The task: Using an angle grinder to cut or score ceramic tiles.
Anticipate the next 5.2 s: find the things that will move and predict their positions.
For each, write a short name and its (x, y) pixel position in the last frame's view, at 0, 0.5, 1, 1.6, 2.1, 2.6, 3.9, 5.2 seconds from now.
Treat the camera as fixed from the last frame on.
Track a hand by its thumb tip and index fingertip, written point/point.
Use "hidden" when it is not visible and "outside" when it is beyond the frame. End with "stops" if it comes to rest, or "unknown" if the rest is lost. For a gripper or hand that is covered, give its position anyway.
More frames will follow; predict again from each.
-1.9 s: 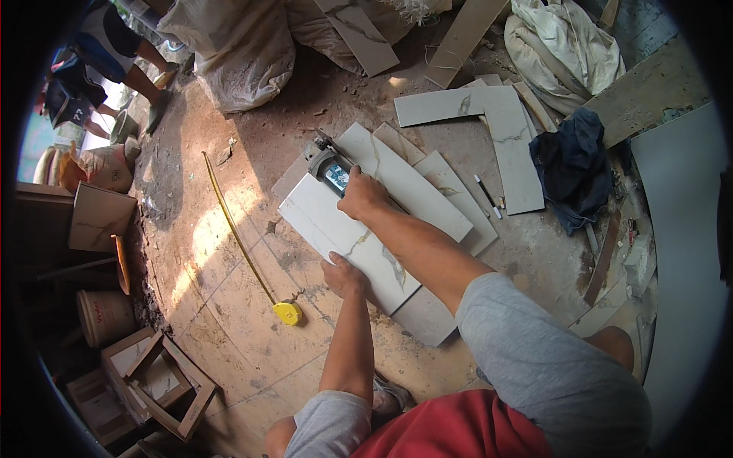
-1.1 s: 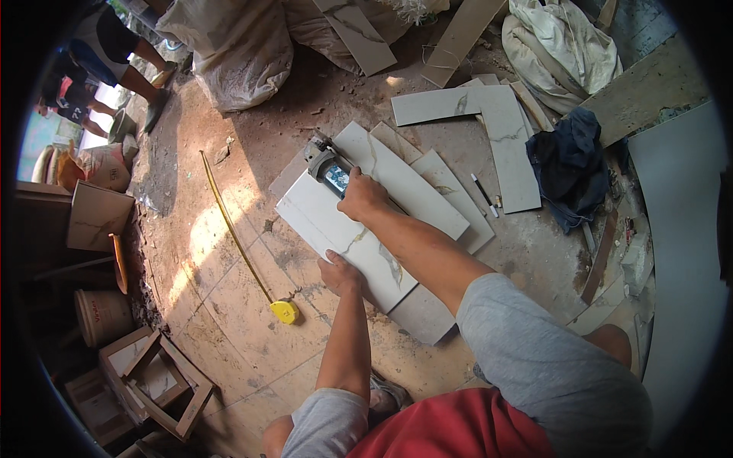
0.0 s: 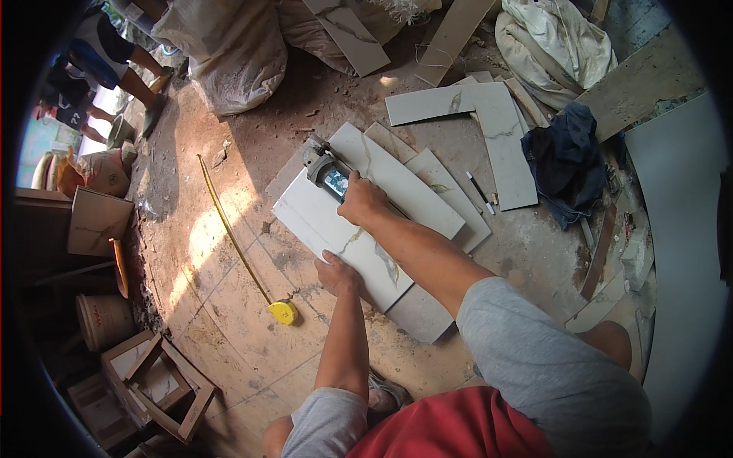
angle grinder: (333, 179) (335, 181) (336, 181) (338, 184) (341, 186) (342, 187) (526, 183) (535, 233)
long marble-pattern tile strip: (404, 182) (404, 182) (404, 182) (404, 182) (404, 182) (404, 182) (404, 182) (385, 182)
left hand: (326, 252)/(325, 260) (326, 251)/(324, 260) (326, 251)/(323, 260) (326, 252)/(326, 261) (326, 251)/(324, 260) (326, 251)/(325, 260) (336, 247)/(322, 254) (455, 225)/(452, 223)
right hand: (347, 209)/(358, 181) (350, 210)/(361, 182) (352, 211)/(362, 184) (354, 213)/(364, 187) (355, 215)/(365, 187) (356, 218)/(367, 188) (534, 234)/(544, 196) (532, 268)/(542, 244)

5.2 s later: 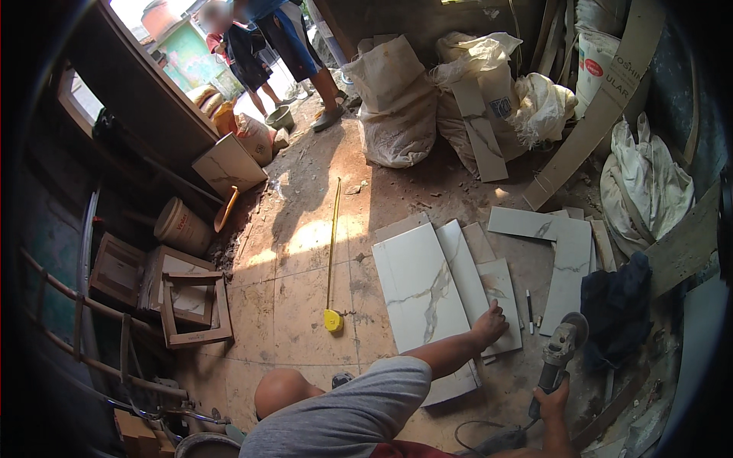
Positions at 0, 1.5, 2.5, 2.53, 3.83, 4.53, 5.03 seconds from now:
angle grinder: (555, 361) (549, 345) (550, 343) (550, 343) (553, 335) (555, 347) (553, 348)
long marble-pattern tile strip: (464, 273) (343, 203) (323, 273) (323, 273) (344, 276) (337, 277) (332, 281)
left hand: (499, 330)/(497, 328) (264, 152)/(269, 149) (275, 235)/(274, 228) (276, 236)/(275, 228) (308, 244)/(304, 237) (300, 252)/(297, 240) (284, 255)/(288, 253)
right hand: (538, 389)/(557, 373) (531, 380)/(549, 357) (532, 373)/(546, 357) (532, 374)/(545, 359) (536, 369)/(551, 349) (535, 380)/(549, 361) (532, 381)/(546, 364)

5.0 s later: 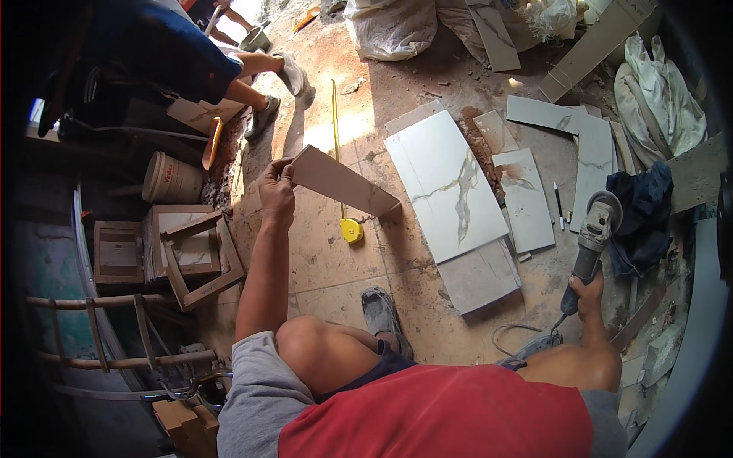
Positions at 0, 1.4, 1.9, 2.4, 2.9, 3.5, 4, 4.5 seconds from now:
angle grinder: (591, 246) (589, 250) (590, 255) (602, 222) (560, 196) (545, 189) (531, 193) (513, 172)
long marble-pattern tile strip: (345, 185) (307, 211) (358, 208) (384, 186) (394, 187) (403, 195) stops
left hand: (289, 163)/(293, 160) (226, 208)/(232, 201) (259, 211)/(265, 201) (309, 205)/(314, 195) (329, 215)/(331, 207) (334, 230)/(332, 222) (337, 239)/(335, 232) (336, 230)/(336, 226)
right hand: (574, 280)/(583, 263) (573, 281)/(581, 264) (575, 288)/(585, 267) (591, 262)/(596, 234) (561, 239)/(555, 212) (542, 229)/(539, 204) (528, 227)/(528, 206) (516, 202)/(514, 189)

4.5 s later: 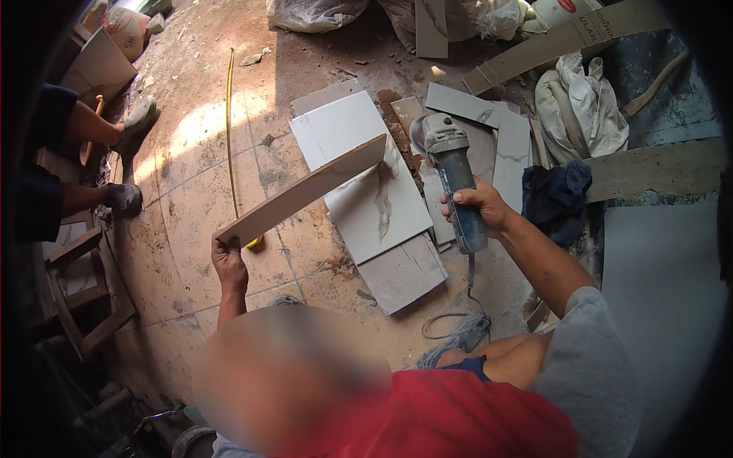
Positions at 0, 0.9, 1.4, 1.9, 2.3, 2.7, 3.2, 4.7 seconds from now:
angle grinder: (452, 167) (469, 181) (471, 185) (466, 180) (445, 172) (435, 168) stops
left hand: (235, 235)/(234, 231) (244, 227)/(242, 219) (244, 225)/(243, 217) (241, 233)/(240, 229) (243, 242)/(241, 239) stops
right hand: (458, 199)/(449, 183) (473, 212)/(463, 201) (476, 218)/(468, 200) (471, 213)/(462, 196) (450, 203)/(442, 189) (442, 196)/(434, 187) stops

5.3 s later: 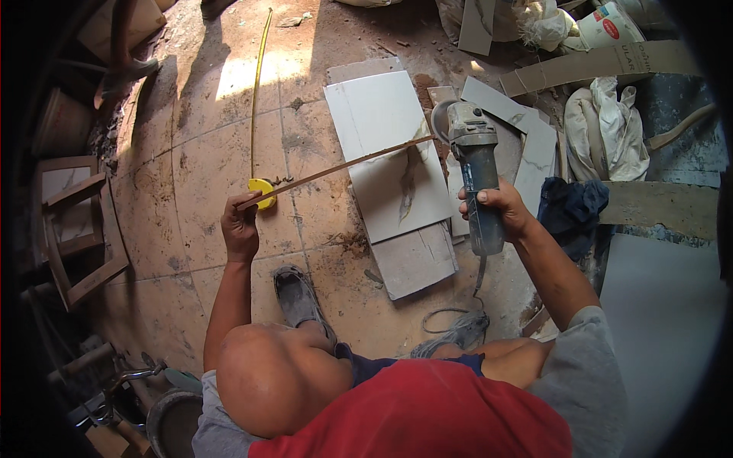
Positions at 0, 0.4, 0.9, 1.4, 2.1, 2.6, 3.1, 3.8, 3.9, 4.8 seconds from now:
angle grinder: (476, 160) (510, 176) (536, 201) (546, 211) (546, 209) (571, 204) (566, 230) (519, 258) (515, 259) (505, 264)
long marble-pattern tile strip: (341, 167) (354, 195) (374, 184) (356, 194) (358, 191) (393, 201) (393, 201) (372, 189) (366, 188) (462, 197)
left hand: (255, 204)/(253, 201) (280, 238)/(282, 229) (332, 239)/(333, 204) (390, 196)/(395, 157) (345, 212)/(379, 175) (482, 274)/(493, 209) (555, 267)/(548, 222) (339, 221)/(332, 173) (333, 225)/(326, 175) (413, 171)/(419, 185)
right hand: (482, 195)/(468, 184) (514, 210)/(502, 193) (537, 231)/(523, 214) (546, 242)/(532, 224) (546, 240)/(531, 222) (567, 237)/(551, 215) (555, 259)/(549, 231) (509, 273)/(532, 264) (506, 275)/(529, 265) (497, 279)/(521, 268)

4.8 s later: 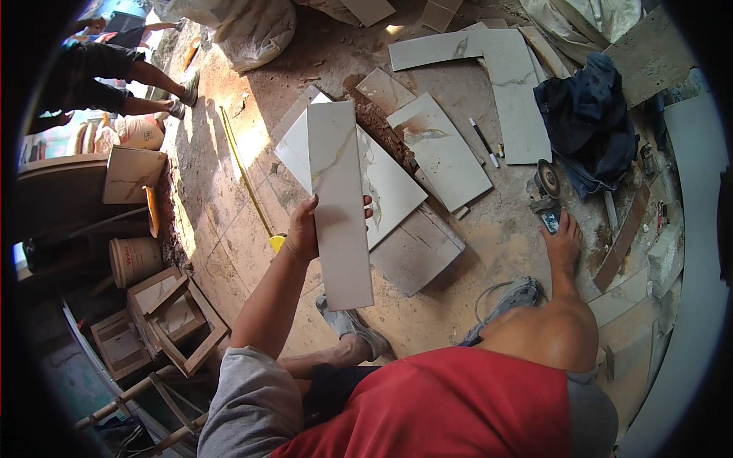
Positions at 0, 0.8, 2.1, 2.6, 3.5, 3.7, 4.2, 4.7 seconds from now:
long marble-pattern tile strip: (340, 204) (369, 200) (237, 157) (242, 157) (271, 170) (279, 169) (270, 170) (259, 179)
left hand: (316, 197)/(358, 193) (327, 182)/(376, 174) (209, 128)/(249, 83) (211, 125)/(230, 96) (224, 139)/(268, 105) (233, 148)/(281, 111) (243, 155)/(287, 116) (238, 160)/(276, 117)

